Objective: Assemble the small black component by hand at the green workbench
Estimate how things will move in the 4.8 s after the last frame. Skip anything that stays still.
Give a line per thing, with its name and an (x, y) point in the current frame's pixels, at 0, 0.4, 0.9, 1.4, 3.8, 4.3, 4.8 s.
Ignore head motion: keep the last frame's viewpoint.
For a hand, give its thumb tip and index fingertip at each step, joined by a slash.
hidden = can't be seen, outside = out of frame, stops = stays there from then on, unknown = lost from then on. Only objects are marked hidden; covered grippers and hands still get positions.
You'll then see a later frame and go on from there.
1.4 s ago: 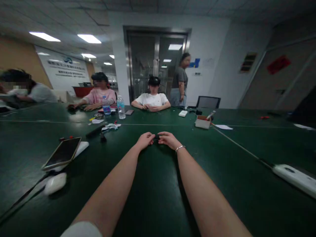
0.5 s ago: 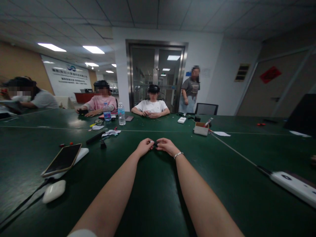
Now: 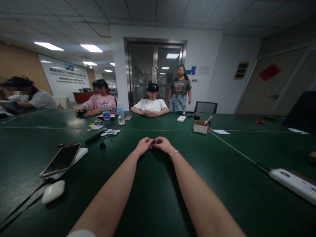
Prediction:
small black component: (154, 142) (154, 143) (180, 141) hidden hidden (211, 147) (211, 147)
small black component: (102, 145) (102, 145) (102, 145) (102, 145) (148, 139) (155, 141) (154, 140)
right hand: (154, 145)/(154, 142) (153, 147)/(154, 143) (178, 144)/(179, 142) (197, 139)/(198, 135) (207, 138)/(221, 135) (157, 147)/(155, 140) (152, 143)/(153, 140)

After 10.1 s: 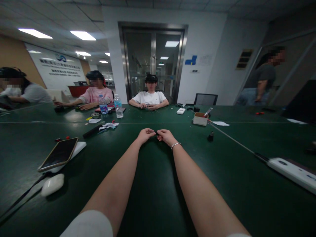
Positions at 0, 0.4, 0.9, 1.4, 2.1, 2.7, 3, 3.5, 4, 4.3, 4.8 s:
left hand: (156, 133)/(154, 132) (155, 135)/(153, 134) (153, 131)/(152, 137) (152, 130)/(150, 140) (155, 134)/(152, 133) stops

